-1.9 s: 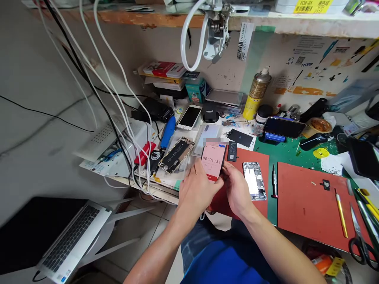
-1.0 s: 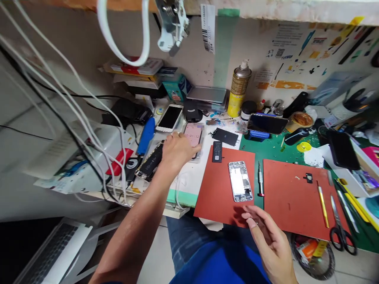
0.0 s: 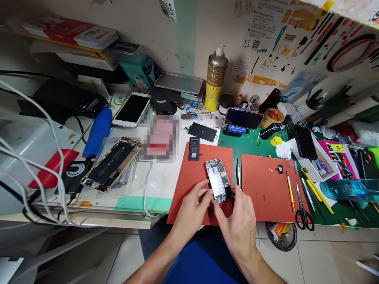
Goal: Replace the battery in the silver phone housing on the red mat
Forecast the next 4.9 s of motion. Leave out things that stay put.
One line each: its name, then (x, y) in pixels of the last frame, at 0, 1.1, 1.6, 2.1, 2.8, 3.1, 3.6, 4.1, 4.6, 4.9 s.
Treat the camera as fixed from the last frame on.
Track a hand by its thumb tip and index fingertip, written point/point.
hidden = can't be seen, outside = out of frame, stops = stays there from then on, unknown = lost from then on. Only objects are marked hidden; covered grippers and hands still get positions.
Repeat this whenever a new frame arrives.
silver phone housing: (219, 180) (216, 187) (215, 186) (212, 183) (213, 186) (213, 185) (215, 182) (212, 180) (214, 177) (214, 176)
precision screwdriver with red cap: (238, 172) (238, 172) (238, 172) (238, 172) (238, 172) (238, 172) (239, 172) (259, 188) (294, 197) (291, 185)
left hand: (214, 189)/(212, 181) (225, 200)/(208, 189) (224, 199)/(211, 185) (215, 197)/(211, 183) (214, 212)/(217, 201) (216, 209)/(221, 204) (213, 209)/(222, 203) (199, 211)/(217, 201) (203, 208)/(218, 198) (208, 205)/(217, 194)
right hand: (218, 199)/(233, 184) (232, 208)/(230, 200) (230, 202)/(226, 201) (225, 194)/(222, 195) (237, 199)/(232, 198) (255, 203)/(252, 203) (243, 184)/(241, 187) (272, 198)/(270, 197) (293, 193)/(311, 185) (293, 183)/(307, 182)

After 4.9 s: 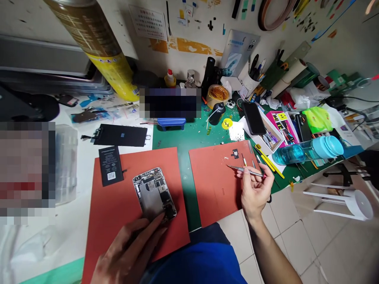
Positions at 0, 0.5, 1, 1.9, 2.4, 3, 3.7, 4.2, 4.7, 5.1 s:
silver phone housing: (155, 196) (160, 196) (145, 206) (145, 206) (145, 205) (153, 201) stops
precision screwdriver with red cap: (246, 171) (226, 197) (177, 229) (173, 241) (175, 239) (165, 243) (141, 255) (132, 257) (139, 252) (140, 254)
left hand: (152, 238)/(163, 217) (152, 237)/(155, 225) (146, 246)/(150, 244) (148, 245)/(153, 250) (150, 244)/(161, 235) (153, 242)/(166, 226) (149, 239)/(160, 232) (154, 235)/(157, 216) stops
right hand: (246, 170)/(258, 165) (229, 188)/(240, 178) (182, 218)/(197, 203) (186, 235)/(190, 221) (186, 230)/(182, 230) (174, 235)/(177, 232) (164, 245)/(150, 252) (162, 246)/(142, 253) (167, 241)/(144, 251) (165, 241)/(147, 253)

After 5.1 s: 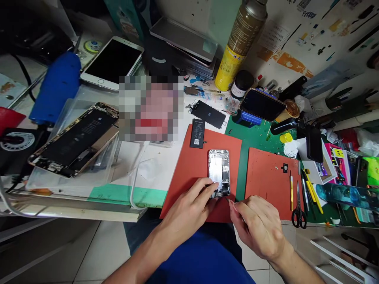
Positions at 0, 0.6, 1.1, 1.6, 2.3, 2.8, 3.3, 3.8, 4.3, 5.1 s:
precision screwdriver with red cap: (235, 205) (303, 196) (296, 186) (248, 204) (255, 214) (253, 214) (253, 218) (252, 212) (252, 211) (246, 206)
left hand: (213, 197)/(220, 185) (207, 194)/(223, 193) (217, 197)/(218, 193) (220, 205)/(222, 204) (217, 204)/(224, 206) (217, 205)/(223, 208) (218, 204)/(222, 208) (217, 204)/(223, 209) (220, 208)/(220, 205) (214, 195)/(212, 203)
right hand: (238, 207)/(232, 207) (293, 192)/(307, 192) (293, 186)/(306, 189) (249, 203)/(258, 198) (249, 218)/(268, 213) (245, 217)/(265, 213) (243, 222)/(264, 215) (245, 217)/(262, 207) (248, 215)/(265, 205) (239, 205)/(242, 202)

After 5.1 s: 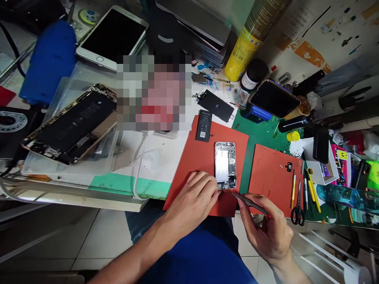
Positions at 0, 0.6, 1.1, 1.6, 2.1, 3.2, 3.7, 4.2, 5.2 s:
precision screwdriver with red cap: (251, 204) (241, 199) (234, 201) (236, 200) (234, 200) (285, 196) (303, 186) (303, 184) (254, 202)
left hand: (217, 190)/(216, 198) (210, 190)/(215, 199) (206, 191)/(214, 199) (208, 187)/(216, 197) (209, 189)/(216, 196) (218, 188)/(218, 190) (220, 189)/(218, 185) (218, 190)/(218, 189) (219, 197)/(225, 203)
right hand: (243, 202)/(248, 200) (238, 200)/(237, 199) (243, 211)/(231, 207) (236, 201)/(234, 201) (236, 200)/(232, 200) (282, 199)/(294, 194) (299, 185)/(313, 186) (299, 184)/(313, 187) (254, 201)/(266, 198)

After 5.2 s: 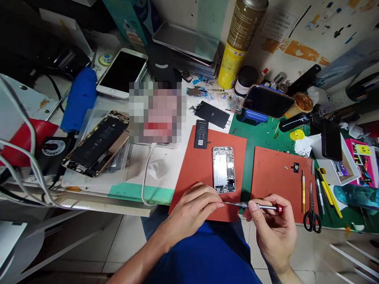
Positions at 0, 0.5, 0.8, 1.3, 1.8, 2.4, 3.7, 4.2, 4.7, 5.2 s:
precision screwdriver with red cap: (252, 206) (252, 207) (252, 206) (253, 204) (249, 202) (238, 199) (238, 200) (290, 203) (310, 186) (307, 182)
left hand: (218, 202)/(224, 207) (218, 201)/(223, 206) (220, 203)/(224, 206) (217, 196)/(225, 195) (216, 197)/(224, 195) (214, 197)/(223, 196) (213, 194)/(223, 191) (216, 194)/(223, 192) (206, 194)/(216, 193) (211, 194)/(217, 191)
right hand: (252, 205)/(265, 202) (251, 211)/(264, 204) (252, 210)/(264, 203) (249, 207)/(255, 197) (245, 203)/(248, 193) (239, 203)/(233, 202) (237, 198)/(236, 204) (286, 203)/(295, 201) (306, 185)/(320, 186) (301, 181)/(314, 182)

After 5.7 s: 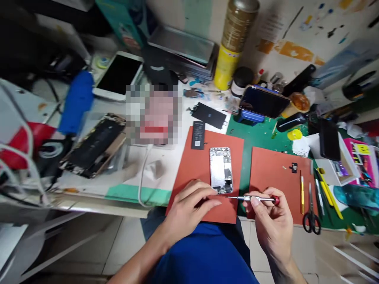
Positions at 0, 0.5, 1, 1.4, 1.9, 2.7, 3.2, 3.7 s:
precision screwdriver with red cap: (251, 198) (246, 201) (248, 206) (246, 207) (251, 207) (237, 204) (226, 204) (223, 201)
left hand: (216, 199)/(217, 195) (214, 200)/(217, 203) (214, 201)/(217, 207) (214, 201)/(217, 206) (218, 200)/(216, 199) (212, 196)/(217, 195) (204, 197)/(218, 194) (204, 197)/(217, 196)
right hand: (256, 200)/(263, 197) (248, 204)/(258, 199) (245, 210)/(258, 204) (246, 216)/(258, 208) (247, 213)/(257, 204) (235, 206)/(232, 199) (228, 206)/(220, 205) (227, 207)/(219, 206)

